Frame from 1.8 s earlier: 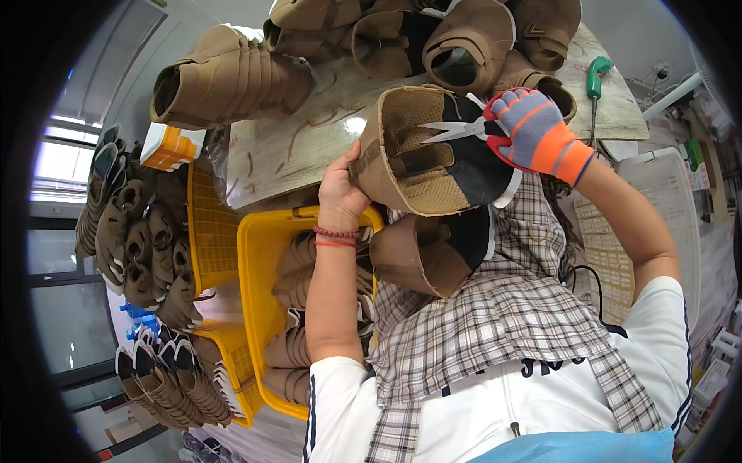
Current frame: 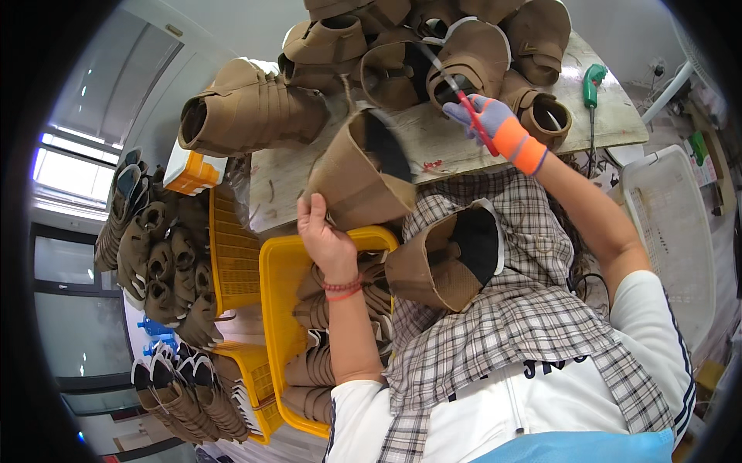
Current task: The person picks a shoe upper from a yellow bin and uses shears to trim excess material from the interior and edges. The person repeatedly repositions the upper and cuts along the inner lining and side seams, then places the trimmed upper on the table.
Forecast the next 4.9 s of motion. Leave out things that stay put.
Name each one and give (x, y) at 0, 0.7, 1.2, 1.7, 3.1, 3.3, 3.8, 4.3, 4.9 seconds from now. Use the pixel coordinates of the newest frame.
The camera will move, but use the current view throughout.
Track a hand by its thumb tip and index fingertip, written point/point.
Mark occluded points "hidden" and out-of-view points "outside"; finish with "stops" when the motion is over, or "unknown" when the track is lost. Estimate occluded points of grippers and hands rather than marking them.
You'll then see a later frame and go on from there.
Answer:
red-handled shears: (460, 96) (486, 170) (467, 218) (472, 235) (432, 213) (431, 214) (464, 203) (476, 203) (462, 167)
brown shoe upper: (359, 171) (435, 207) (463, 246) (471, 248) (476, 256) stops
brown shoe upper: (444, 257) (444, 257) (407, 263) (424, 283) stops
brown shoe upper: (470, 60) (470, 60) (470, 60) (470, 60) (403, 219) (407, 215) (408, 214) (411, 209) (413, 207)
left hand: (312, 195)/(312, 182) (332, 228)/(343, 209) (376, 265)/(393, 250) (384, 258)/(384, 253) (333, 262)/(349, 240) (340, 261)/(354, 242) (344, 265)/(355, 243) (344, 262)/(359, 243) (343, 255)/(359, 235)
right hand: (444, 107)/(450, 118) (459, 212)/(463, 179) (447, 256)/(449, 240) (471, 241)/(467, 251) (467, 205)/(453, 182) (464, 207)/(449, 187) (488, 202)/(477, 182) (500, 197)/(489, 179) (484, 162)/(474, 136)

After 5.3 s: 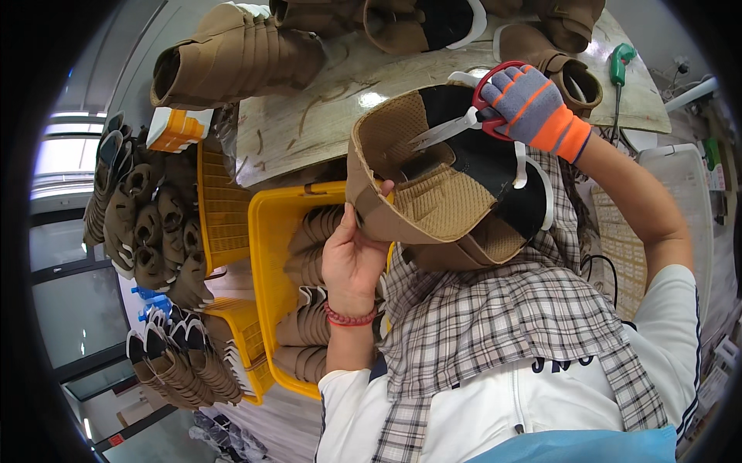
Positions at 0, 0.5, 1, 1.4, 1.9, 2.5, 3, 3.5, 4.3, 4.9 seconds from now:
red-handled shears: (471, 119) (480, 113) (479, 112) (482, 109) (429, 120) (441, 111) (432, 117) (478, 107) (485, 117) (507, 115)
right hand: (489, 111)/(488, 92) (495, 108)/(496, 84) (498, 112)/(496, 86) (501, 112)/(500, 85) (462, 112)/(449, 83) (474, 114)/(462, 85) (464, 109)/(455, 84) (505, 106)/(497, 77) (506, 121)/(508, 97) (513, 146)/(522, 108)

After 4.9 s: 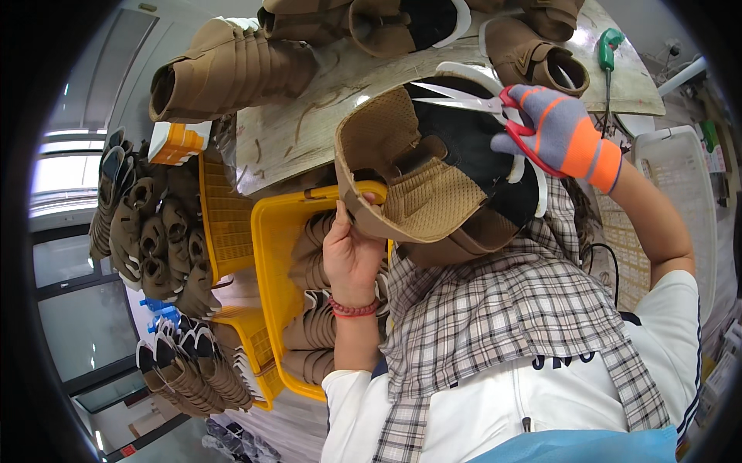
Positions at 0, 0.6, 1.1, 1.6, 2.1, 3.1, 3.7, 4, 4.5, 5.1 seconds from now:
red-handled shears: (493, 106) (493, 159) (472, 176) (470, 180) (496, 167) (474, 150) (483, 173) (483, 176) (486, 168) (478, 156)
brown shoe upper: (420, 160) (440, 184) (436, 183) (436, 185) (447, 181) (447, 182) (443, 181) (445, 178) (430, 180) (430, 182)
left hand: (333, 209)/(349, 187) (364, 217)/(389, 207) (365, 215)/(380, 215) (368, 212)/(381, 216) (362, 200)/(385, 193) (357, 187)/(385, 175) (360, 180)/(377, 161) (361, 160)/(384, 157) (364, 158)/(366, 146) (371, 154)/(372, 141)
right hand: (501, 137)/(508, 99) (513, 189)/(513, 136) (497, 201)/(501, 156) (499, 209)/(508, 166) (519, 188)/(527, 174) (485, 169)/(520, 179) (514, 195)/(520, 195) (506, 197)/(519, 202) (493, 182)/(524, 202) (471, 169)/(514, 192)

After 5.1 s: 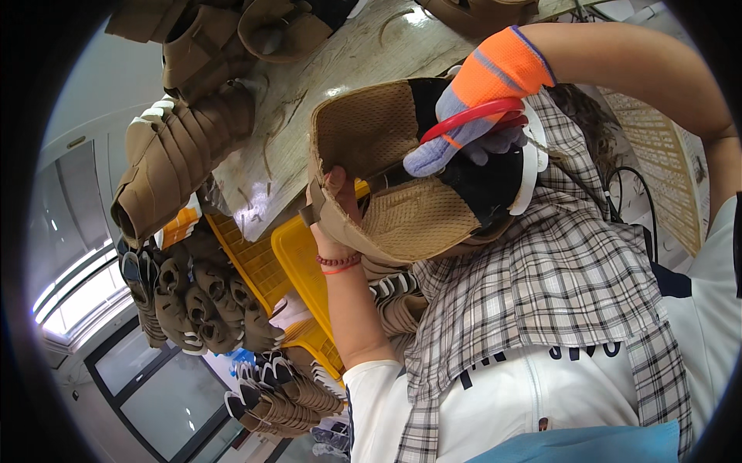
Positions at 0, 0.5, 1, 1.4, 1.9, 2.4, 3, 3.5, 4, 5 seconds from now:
red-handled shears: (429, 137) (433, 159) (424, 121) (430, 91) (516, 103) (523, 87) (515, 106) (499, 139) (608, 58) (415, 165)
brown shoe upper: (493, 234) (493, 234) (493, 234) (493, 234) (386, 256) (291, 268) (443, 202) (439, 185) (439, 185) hidden
brown shoe upper: hidden hidden (420, 263) (420, 263) (348, 296) (283, 331) (409, 211) (420, 196) (420, 196) hidden
brown shoe upper: (406, 169) (405, 172) (400, 162) (487, 112) (508, 102) (473, 170) (516, 215) (516, 174) (528, 220) (528, 220)
brown shoe upper: (478, 14) (478, 14) (478, 14) (478, 14) (478, 14) (478, 14) (478, 14) (478, 14) outside (372, 231)
left hand: (332, 174)/(330, 157) (333, 175)/(328, 155) (330, 130)/(345, 115) (364, 244)/(377, 233) (331, 292)/(333, 268) (284, 336)/(266, 317) (382, 218)/(395, 186) (371, 190)/(361, 181) outside (380, 268)/(387, 230)
right hand: (425, 160)/(490, 155) (434, 190)/(485, 158) (392, 243)/(381, 153) (439, 126)/(443, 90) (512, 118)/(511, 99) (488, 146)/(493, 91) (486, 183)/(474, 144) (495, 161)/(484, 159) (598, 62)/(583, 61) (457, 140)/(409, 118)

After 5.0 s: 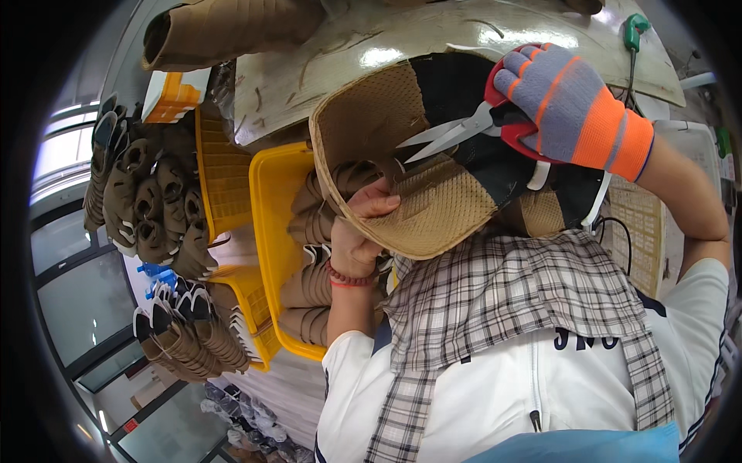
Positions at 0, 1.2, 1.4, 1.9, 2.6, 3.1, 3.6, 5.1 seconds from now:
red-handled shears: (482, 120) (480, 118) (510, 148) (514, 161) (538, 145) (473, 160) (506, 138) (483, 167)
brown shoe upper: (417, 153) (430, 156) (431, 155) (436, 153) (437, 155) (437, 162) (438, 160) (446, 166)
left hand: (395, 199)/(414, 170) (403, 208)/(412, 170) (406, 207)/(419, 170) (409, 206)/(424, 173) (412, 213)/(426, 179) (423, 213)/(422, 177) (418, 210)/(413, 189) (420, 214)/(423, 192)
right hand: (525, 120)/(503, 81) (511, 143)/(510, 99) (541, 189)/(527, 115) (547, 179)/(533, 138) (556, 171)/(556, 128) (526, 166)/(513, 131) (534, 172)/(534, 114) (521, 180)/(529, 147)

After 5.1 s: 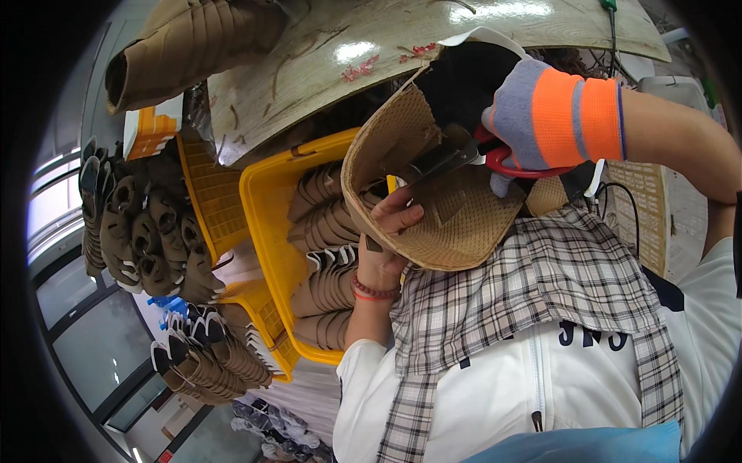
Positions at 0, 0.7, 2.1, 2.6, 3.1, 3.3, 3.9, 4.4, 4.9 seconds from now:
red-handled shears: (473, 152) (467, 130) (425, 83) (433, 70) (487, 63) (505, 48) (495, 66) (491, 69) (535, 24)
brown shoe upper: (435, 156) (433, 152) (422, 132) (426, 124) (431, 124) (428, 127) (438, 124) stops
left hand: (415, 210)/(415, 187) (353, 175)/(360, 148) (351, 146)/(356, 120) (355, 142)/(367, 116) (361, 142)/(370, 116) (357, 146)/(364, 120) (356, 137)/(366, 112) (357, 134)/(363, 111) (347, 129)/(352, 101)
right hand: (515, 160)/(517, 124) (487, 150)/(524, 139) (459, 66)/(440, 34) (482, 67)/(458, 34) (528, 62)/(508, 32) (532, 53)/(518, 20) (521, 49)/(501, 21) (514, 55)/(478, 16) (532, 44)/(528, 11)

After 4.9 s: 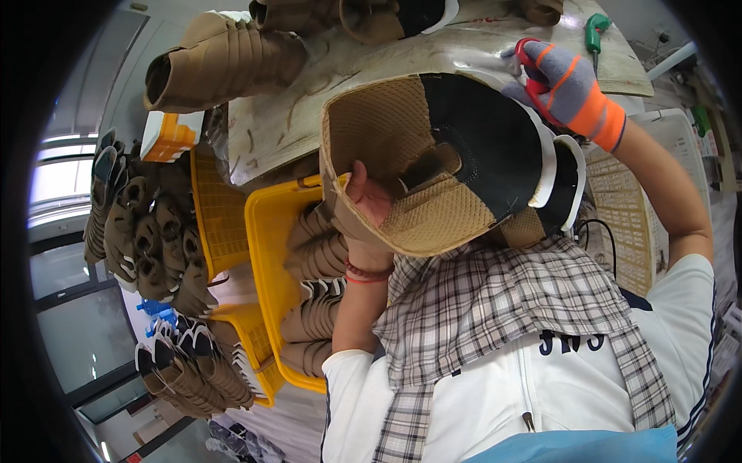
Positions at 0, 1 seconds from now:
red-handled shears: (518, 74) (564, 148)
brown shoe upper: (533, 222) (492, 181)
brown shoe upper: (429, 162) (542, 196)
left hand: (353, 162)/(359, 138) (414, 187)/(431, 183)
right hand: (515, 92)/(513, 63) (543, 202)/(544, 176)

